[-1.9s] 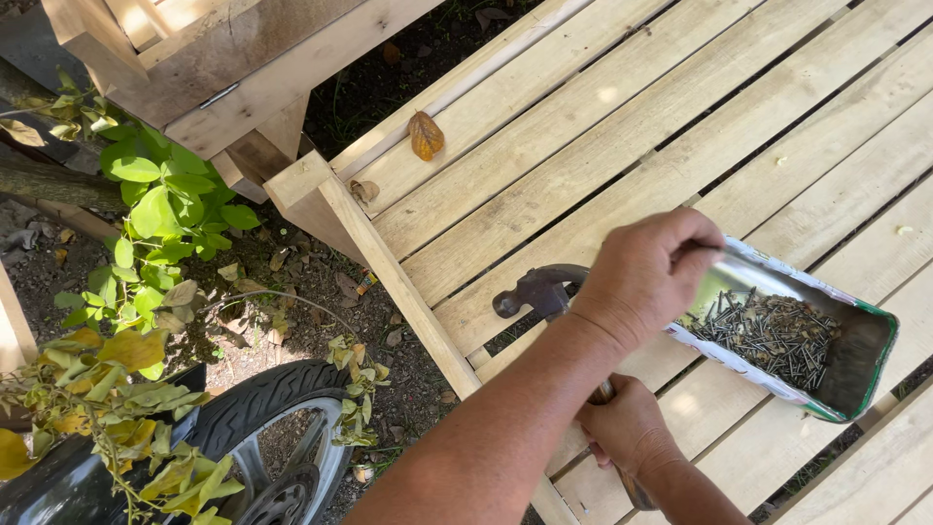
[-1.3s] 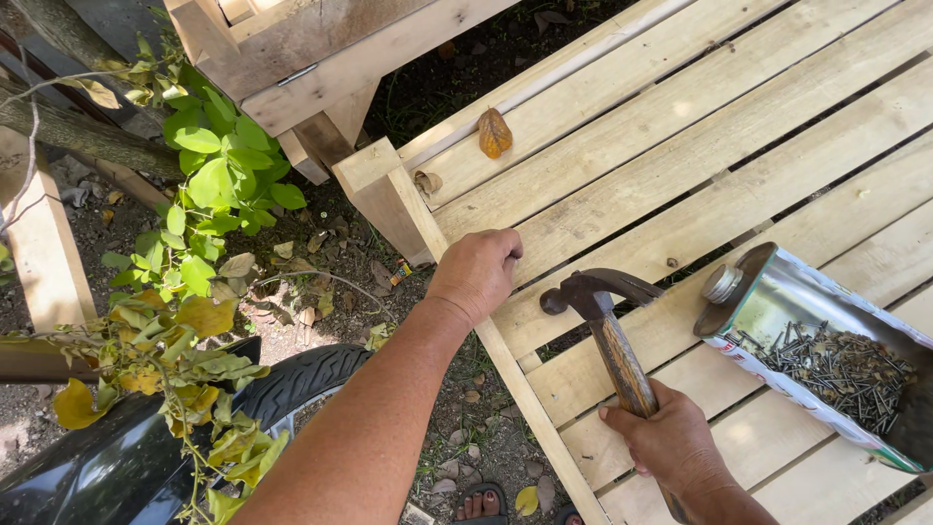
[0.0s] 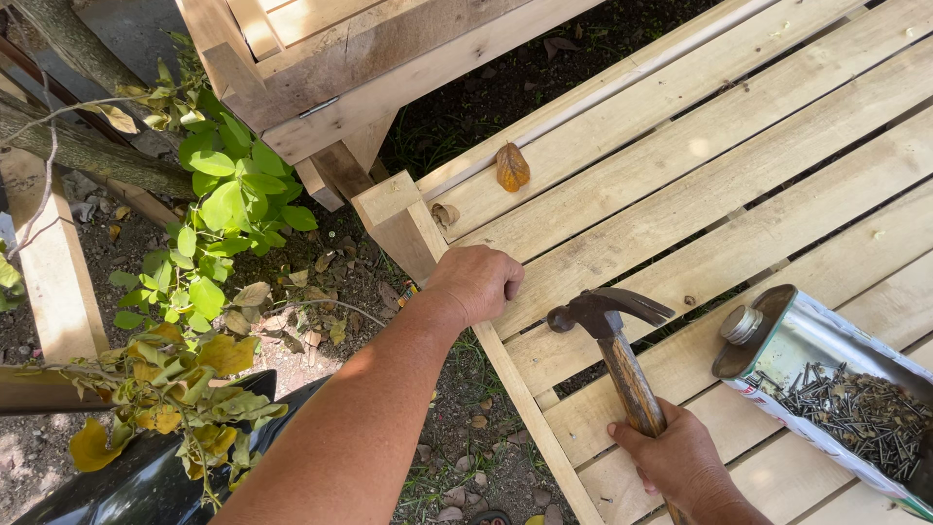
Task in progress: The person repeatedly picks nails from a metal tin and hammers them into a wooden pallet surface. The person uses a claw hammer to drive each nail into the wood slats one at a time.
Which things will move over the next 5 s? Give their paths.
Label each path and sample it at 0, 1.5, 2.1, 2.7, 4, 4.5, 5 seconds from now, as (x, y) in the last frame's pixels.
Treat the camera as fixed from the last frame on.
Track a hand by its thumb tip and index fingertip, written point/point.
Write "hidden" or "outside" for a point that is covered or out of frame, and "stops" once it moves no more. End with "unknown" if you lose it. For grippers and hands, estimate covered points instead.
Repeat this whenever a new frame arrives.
claw hammer with wooden handle: (618, 354) (579, 344) (602, 343) (609, 332) (581, 338) (561, 335) (575, 337)
left hand: (497, 298)/(505, 302) (511, 300)/(500, 300) (470, 281)/(479, 288) (480, 276)/(484, 282) (477, 292)/(495, 299) (489, 291)/(497, 299) (479, 292)/(496, 293)
right hand: (609, 429)/(629, 431) (569, 411)/(588, 406) (581, 412)/(605, 401) (575, 399)/(593, 405) (583, 410)/(600, 401) (578, 399)/(586, 383) (582, 398)/(590, 375)

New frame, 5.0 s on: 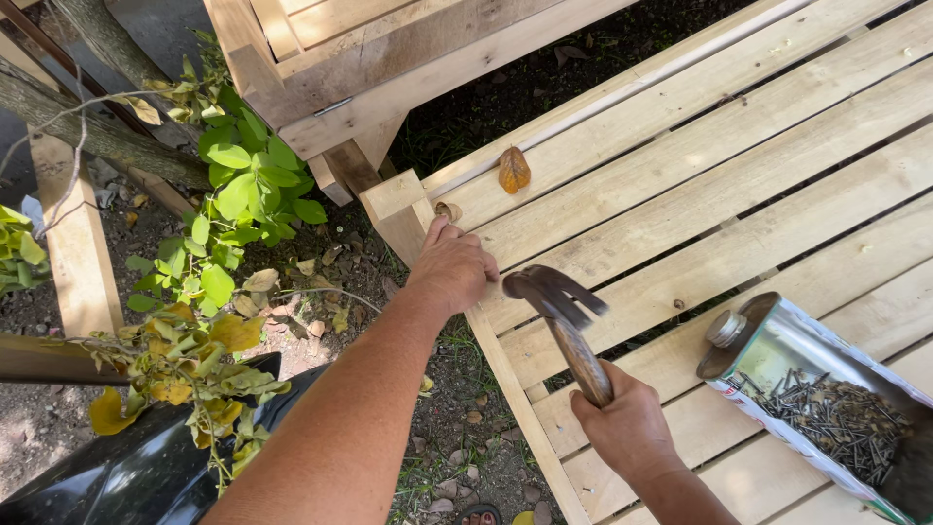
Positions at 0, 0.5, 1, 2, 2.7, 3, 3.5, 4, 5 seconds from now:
claw hammer with wooden handle: (570, 338) (608, 368) (583, 339) (586, 340) (590, 338) (594, 344) (612, 358) (626, 369) (616, 371)
left hand: (479, 290)/(495, 292) (615, 268)/(637, 254) (802, 431)/(782, 381) (818, 420)/(805, 422) (823, 414)/(813, 412) (831, 442)/(828, 440) (515, 268)/(518, 268) (473, 273)/(481, 279) (464, 275)/(472, 282)
right hand: (575, 398)/(583, 377) (592, 402)/(600, 404) (573, 399)/(579, 398) (571, 401)/(582, 412) (572, 401)/(585, 412) (578, 407)/(589, 417) (596, 425)/(607, 436) (605, 432)/(619, 444) (600, 439)/(620, 431)

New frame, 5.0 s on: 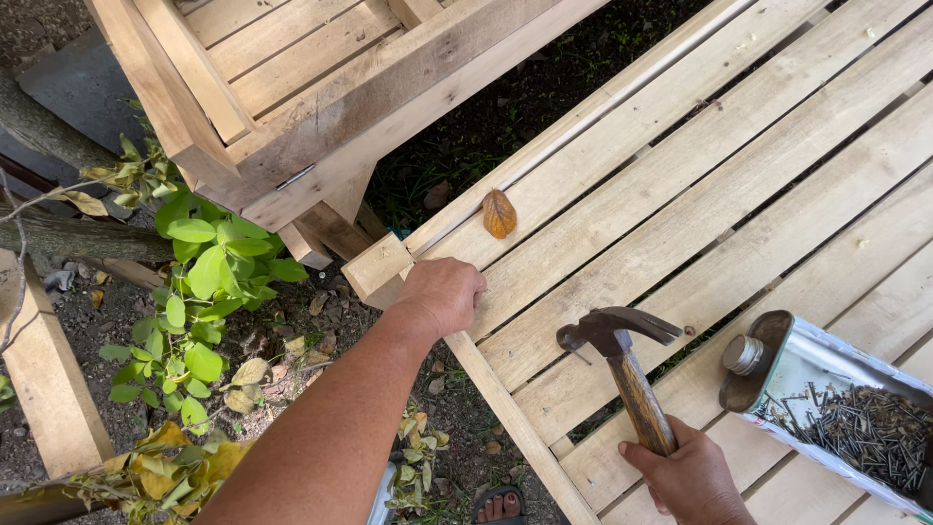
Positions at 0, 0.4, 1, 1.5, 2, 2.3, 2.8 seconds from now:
claw hammer with wooden handle: (627, 375) (587, 375) (592, 336) (588, 300) (582, 308) (590, 328) (609, 389)
small steel nail: hidden hidden hidden (539, 325) (488, 300) hidden hidden
left hand: (461, 306)/(470, 312) (474, 307)/(482, 305) (515, 299)/(513, 301) (540, 332)/(535, 321) (498, 306)/(502, 303) (486, 296)/(491, 296) (471, 307)/(486, 315)
right hand: (623, 448)/(640, 435) (597, 445)/(613, 420) (601, 403)/(621, 386) (606, 365)/(618, 346) (603, 371)/(614, 351) (611, 392)/(621, 371) (616, 444)/(635, 428)

